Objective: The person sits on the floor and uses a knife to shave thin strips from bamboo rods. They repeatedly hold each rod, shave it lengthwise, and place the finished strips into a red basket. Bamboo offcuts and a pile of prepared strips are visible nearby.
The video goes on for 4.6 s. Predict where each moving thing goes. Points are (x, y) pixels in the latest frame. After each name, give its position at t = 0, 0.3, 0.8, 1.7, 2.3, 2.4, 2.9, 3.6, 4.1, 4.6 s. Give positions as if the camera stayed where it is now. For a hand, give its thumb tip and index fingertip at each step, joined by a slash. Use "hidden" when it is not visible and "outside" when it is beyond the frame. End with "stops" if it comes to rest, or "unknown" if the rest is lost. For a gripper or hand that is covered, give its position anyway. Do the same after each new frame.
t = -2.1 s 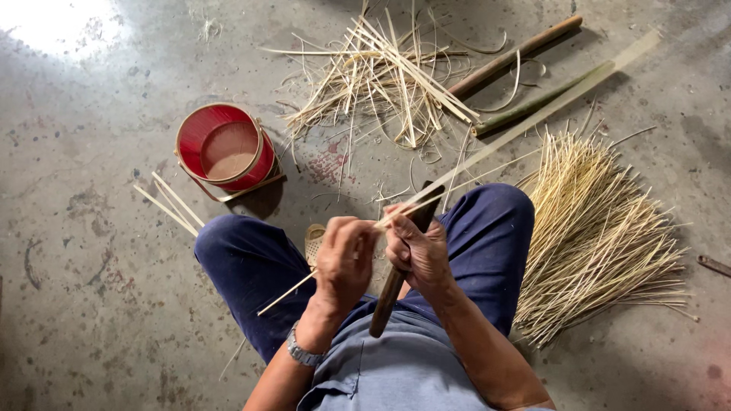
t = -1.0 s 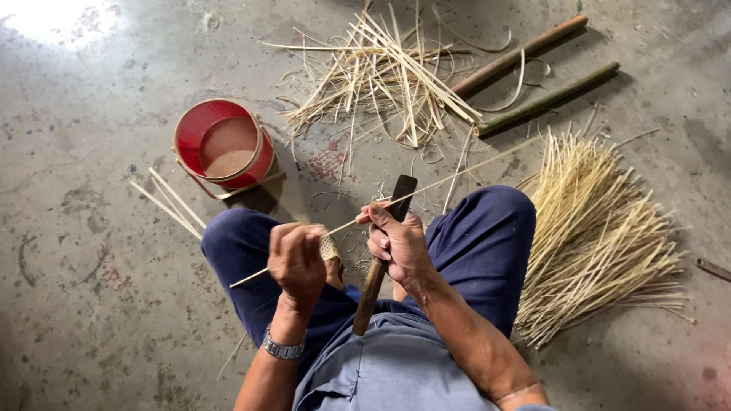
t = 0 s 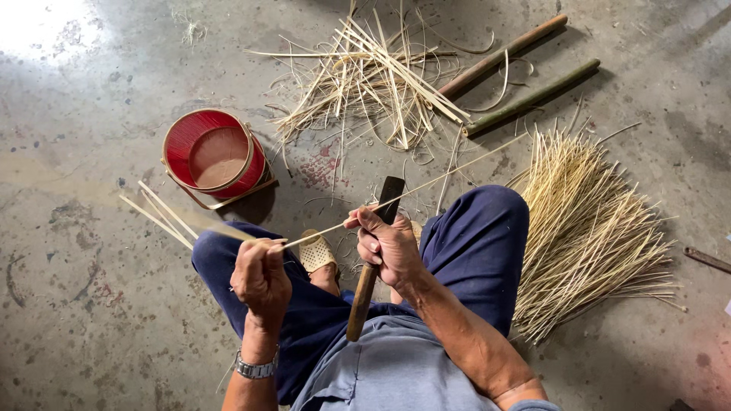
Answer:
knife with wooden handle: (373, 257) (374, 257) (368, 257) (373, 250) (383, 241) (382, 241) (378, 242) (359, 251) stops
thin bamboo strip: (377, 207) (374, 209) (368, 210) (481, 216) (474, 201) (473, 203) (466, 195) (477, 227) (471, 266) (465, 193)
thin bamboo strip: (137, 201) (125, 241) (109, 213) (261, 127) (315, 177) (324, 155) (271, 187) (265, 174) (271, 187) (270, 191)
left hand: (273, 241)/(271, 244) (273, 247)/(266, 242) (229, 247)/(234, 251) (312, 231)/(321, 230) (326, 237)/(335, 240) (323, 234)/(334, 239) (318, 227)/(328, 229) (305, 224)/(317, 224) (300, 225)/(313, 227) (295, 224)/(307, 225)
right hand: (367, 205)/(356, 212) (369, 206)/(358, 211) (363, 208)/(354, 211) (359, 221)/(349, 219) (372, 213)/(362, 215) (370, 212)/(360, 216) (362, 222)/(354, 219) (329, 240)/(325, 235) (316, 241)/(317, 240) (322, 243)/(321, 242)

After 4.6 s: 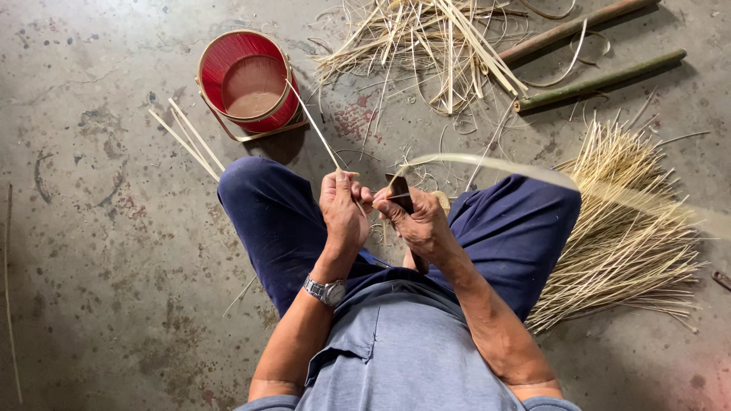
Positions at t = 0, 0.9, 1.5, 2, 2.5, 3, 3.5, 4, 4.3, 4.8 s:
knife with wooden handle: (409, 221) (459, 230) (617, 260) (554, 287) (565, 282) (457, 244) (472, 223) (472, 223) (463, 226) (424, 221)
thin bamboo strip: (543, 176) (437, 108) (701, 143) hidden hidden hidden hidden hidden hidden hidden
thin bamboo strip: (318, 130) (424, 111) (682, 132) hidden hidden hidden hidden hidden hidden hidden
long flat bamboo strip: (199, 148) (199, 148) (199, 148) (199, 148) (199, 148) (199, 148) (199, 148) (219, 180) (220, 187) (174, 131)
left hand: (338, 172)/(349, 175) (422, 187)/(429, 180) (365, 161)/(371, 150) (218, 177)/(225, 178) (264, 222)/(268, 218) (283, 230)/(274, 231) (276, 230)/(267, 233) (278, 235)/(275, 235) (284, 222)/(286, 218) (307, 176)/(307, 168)
right hand: (375, 201)/(371, 199) (427, 196)/(427, 200) (611, 221)/(615, 224) (552, 247)/(555, 252) (581, 239)/(567, 239) (443, 206)/(430, 207) (452, 202)/(443, 205) (449, 205)/(442, 208) (446, 210)/(436, 213) (392, 197)/(385, 199)

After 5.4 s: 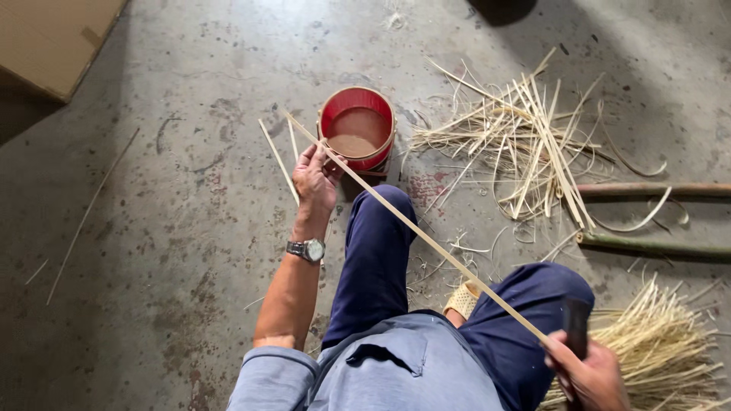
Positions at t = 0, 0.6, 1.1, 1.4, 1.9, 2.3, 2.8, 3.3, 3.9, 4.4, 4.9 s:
knife with wooden handle: (574, 356) (636, 373) (679, 376) (568, 338) (558, 336) (524, 340) (510, 334) (503, 343) (490, 346) (500, 342) (520, 345)
long flat bamboo strip: (423, 234) (457, 260) (476, 246) (400, 219) (452, 234) (438, 231) (429, 233) (427, 232) (421, 236) (435, 258) (458, 270)
left hand: (320, 148)/(321, 143) (307, 137)/(310, 137) (314, 119)/(308, 117) (512, 300)/(527, 265) (491, 299)/(509, 278) (487, 315)/(504, 289) (484, 318)/(500, 293) (483, 327)/(502, 303) (473, 323)/(491, 298) (472, 320)/(483, 299) (445, 300)/(457, 274)
right hand: (547, 339)/(545, 343) (599, 348)/(590, 357) (639, 335)/(634, 340) (559, 308)/(551, 314) (537, 330)/(523, 303) (505, 334)/(502, 306) (496, 337)/(496, 312) (495, 344)/(496, 315) (485, 347)/(488, 320) (483, 339)/(481, 327) (516, 345)/(512, 338)

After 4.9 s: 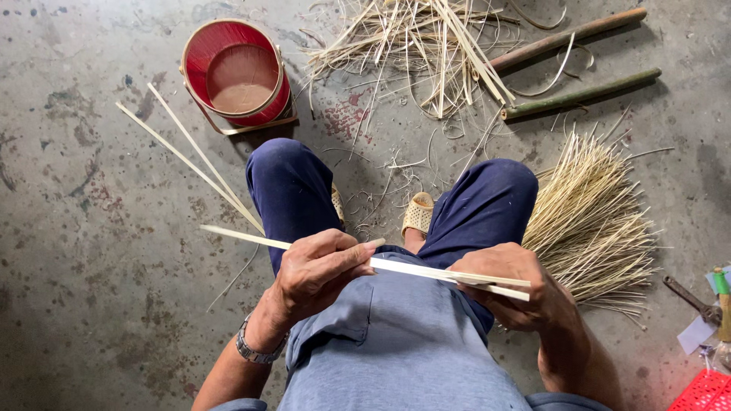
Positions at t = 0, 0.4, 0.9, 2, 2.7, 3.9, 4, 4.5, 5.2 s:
knife with wooden handle: (466, 282) (443, 281) (453, 274) (462, 262) (456, 262) (445, 262) (445, 262) (440, 262) (403, 262)
long flat bamboo strip: (365, 261) (387, 271) (416, 266) (477, 259) (476, 260) (518, 257) (518, 257) (528, 254) (538, 257)
left hand: (377, 272)/(379, 243) (395, 283)/(397, 255) (378, 282)/(385, 248) (366, 267)/(368, 243) (372, 270)/(372, 238) (358, 268)/(367, 245) (359, 269)/(368, 244) (362, 266)/(366, 250) (391, 268)/(394, 246)
right hand: (463, 283)/(457, 278) (442, 290)/(435, 286) (443, 281)/(440, 275) (448, 271)/(444, 263) (443, 275)/(436, 265) (433, 269)/(433, 266) (433, 269)/(431, 265) (431, 272)/(423, 262) (399, 271)/(402, 265)

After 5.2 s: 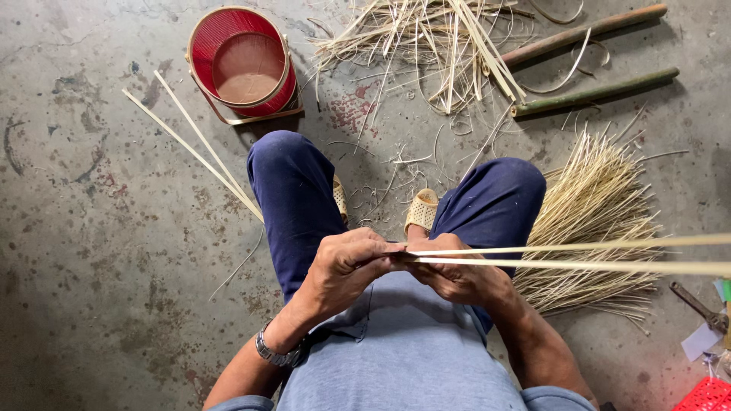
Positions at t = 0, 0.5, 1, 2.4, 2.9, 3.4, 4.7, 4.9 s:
knife with wooden handle: (409, 258) (404, 252) (397, 257) (445, 223) (469, 236) (473, 242) (503, 265) (526, 256)
long flat bamboo strip: (548, 257) (553, 255) (547, 182) (380, 69) (362, 96) (363, 104) outside (317, 130)
split-off bamboo strip: hidden hidden hidden (398, 72) (431, 108) (433, 109) (422, 115) (422, 115)
left hand: (397, 263)/(401, 241) (382, 262)/(387, 243) (427, 221)/(452, 209) (393, 84)/(399, 77) (384, 126)/(388, 127) (382, 124)/(386, 127) outside (411, 124)/(423, 113)
right hand: (405, 267)/(407, 261) (406, 265)/(404, 262) (404, 273)/(393, 265) (407, 196)/(405, 192) (439, 212)/(438, 217) (446, 216)/(445, 218) (496, 221)/(483, 204) (533, 223)/(516, 206)

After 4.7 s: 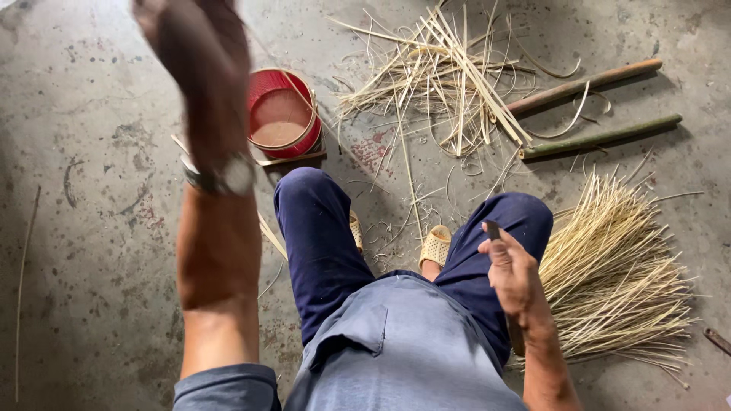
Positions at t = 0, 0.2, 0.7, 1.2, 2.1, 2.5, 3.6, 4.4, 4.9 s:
knife with wooden handle: (505, 285) (522, 273) (525, 294) (483, 304) (465, 303) (458, 317) (455, 306) (443, 296) (459, 293)
long flat bamboo strip: (268, 51) (328, 152) (396, 216) (364, 212) (357, 216) (347, 211) (368, 257) (410, 278) (419, 279)
left hand: outside (404, 146)/(416, 139) (460, 265)/(482, 250) (450, 297)/(465, 272) (444, 295)/(455, 270) (435, 301)/(445, 282) (426, 300)/(431, 265) (426, 292)/(429, 268) (407, 288)/(410, 270)
right hand: (495, 242)/(483, 228) (527, 240)/(511, 227) (503, 294)/(497, 270) (468, 313)/(467, 296) (455, 307)/(451, 286) (463, 310)/(452, 285) (445, 309)/(444, 299) (437, 301)/(444, 299) (451, 300)/(446, 293)

